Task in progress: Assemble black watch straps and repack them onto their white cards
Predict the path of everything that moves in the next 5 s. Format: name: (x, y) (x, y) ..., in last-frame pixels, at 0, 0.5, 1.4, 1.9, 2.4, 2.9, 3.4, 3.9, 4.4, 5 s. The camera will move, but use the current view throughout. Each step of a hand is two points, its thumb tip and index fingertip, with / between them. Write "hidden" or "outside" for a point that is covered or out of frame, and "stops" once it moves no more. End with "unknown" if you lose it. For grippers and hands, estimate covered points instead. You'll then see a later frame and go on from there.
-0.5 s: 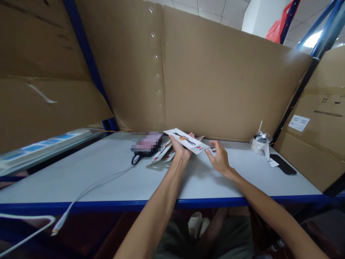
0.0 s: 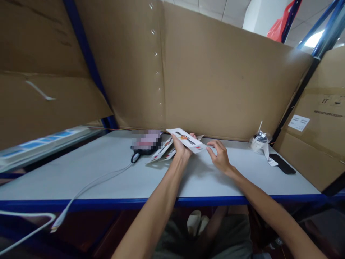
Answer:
white watch-picture card: (187, 140) (190, 141) (189, 141) (192, 140) (195, 141) (202, 152) (218, 177) (266, 166) (243, 156) (243, 156)
clear plastic blister tray: hidden hidden hidden hidden hidden hidden (198, 141) (202, 143) (204, 145) (214, 147)
black watch strap: hidden hidden hidden hidden hidden (189, 133) (194, 139) (201, 143) (203, 146) (215, 149)
left hand: (171, 135)/(185, 130) (175, 133)/(187, 130) (174, 133)/(189, 132) (179, 132)/(193, 131) (187, 136)/(198, 134) (187, 134)/(199, 133) (188, 136)/(199, 137) (195, 136)/(202, 138) (199, 139)/(207, 140) (217, 143)/(217, 139)
right hand: (207, 147)/(205, 147) (202, 153)/(202, 148) (202, 154)/(200, 151) (206, 153)/(202, 155) (205, 153)/(202, 154) (213, 168)/(208, 171) (244, 212)/(234, 215) (283, 184)/(280, 186) (217, 146)/(215, 146) (214, 136)/(213, 144)

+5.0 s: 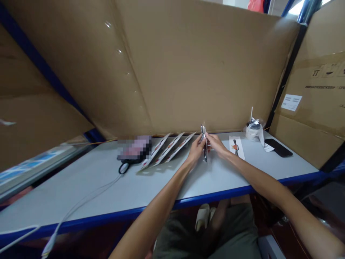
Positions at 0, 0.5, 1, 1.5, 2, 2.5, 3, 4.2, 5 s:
clear plastic blister tray: (204, 142) (203, 148) (201, 144) (200, 144) (200, 143) (200, 144) (202, 142) (226, 139) (226, 139)
black watch strap: (205, 145) (209, 144) (212, 144) (215, 143) (215, 144) (215, 143) (217, 143) hidden (206, 140)
left hand: (207, 138)/(206, 134) (203, 142)/(203, 138) (204, 142)/(202, 143) (202, 140)/(202, 141) (202, 139)/(201, 140) (199, 135)/(201, 141) (197, 134)/(204, 141) (204, 137)/(209, 145) (206, 138)/(205, 145)

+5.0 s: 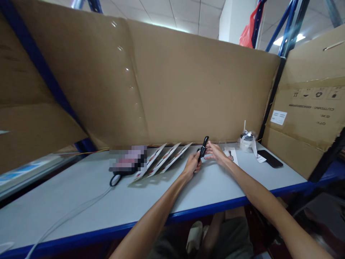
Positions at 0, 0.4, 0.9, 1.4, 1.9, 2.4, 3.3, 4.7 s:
left hand: (202, 150)/(200, 157) (202, 152)/(202, 157) (198, 155)/(201, 158) stops
right hand: (207, 141)/(205, 147) (208, 147)/(206, 149) (202, 149)/(204, 151) (203, 155)/(203, 158) (203, 155)/(203, 158) (203, 156)/(205, 158) (203, 149)/(203, 157) (205, 154)/(198, 151)

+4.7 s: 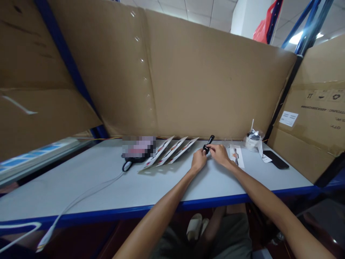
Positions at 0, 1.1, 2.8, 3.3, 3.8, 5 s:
right hand: (211, 149)/(204, 146) (210, 151)/(202, 150) (208, 149)/(206, 149) (213, 154)/(211, 155) (210, 148)/(208, 149) (208, 148)/(209, 150)

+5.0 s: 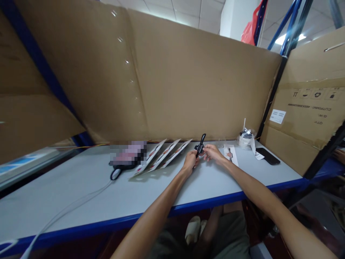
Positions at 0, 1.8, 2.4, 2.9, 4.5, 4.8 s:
clear plastic blister tray: (221, 145) (221, 145) (221, 145) (221, 145) (225, 151) (227, 151)
small black watch module: hidden (210, 148) (211, 158) stops
left hand: (199, 151)/(199, 155) (197, 153)/(198, 156) (195, 156)/(195, 159) (198, 154)/(200, 156) (206, 156)/(206, 152) (203, 154)/(203, 152)
right hand: (202, 149)/(203, 151) (212, 147)/(212, 151) (213, 153)/(213, 154) (217, 138)/(218, 145) (228, 154)/(230, 152) (228, 155)/(230, 153)

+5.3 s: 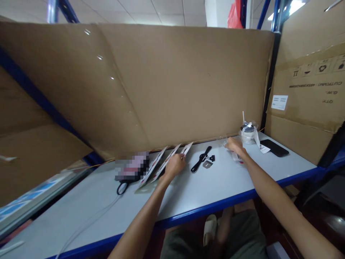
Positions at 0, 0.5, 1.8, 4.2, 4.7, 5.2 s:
white watch-picture card: (185, 152) (185, 161) (174, 152) (177, 159) (191, 193) (284, 154)
clear plastic blister tray: hidden hidden hidden hidden (169, 152) (177, 150)
black watch strap: hidden hidden hidden hidden (171, 153) (178, 152)
left hand: (184, 156)/(185, 160) (186, 159)/(182, 157) (169, 147)/(173, 145) (162, 151)/(175, 145) (157, 152)/(174, 144) (165, 148)/(180, 143)
right hand: (227, 146)/(228, 145) (227, 146)/(228, 144) (189, 158)/(194, 160) (193, 169)/(187, 174) (242, 216)/(219, 217) (325, 171)/(324, 165)

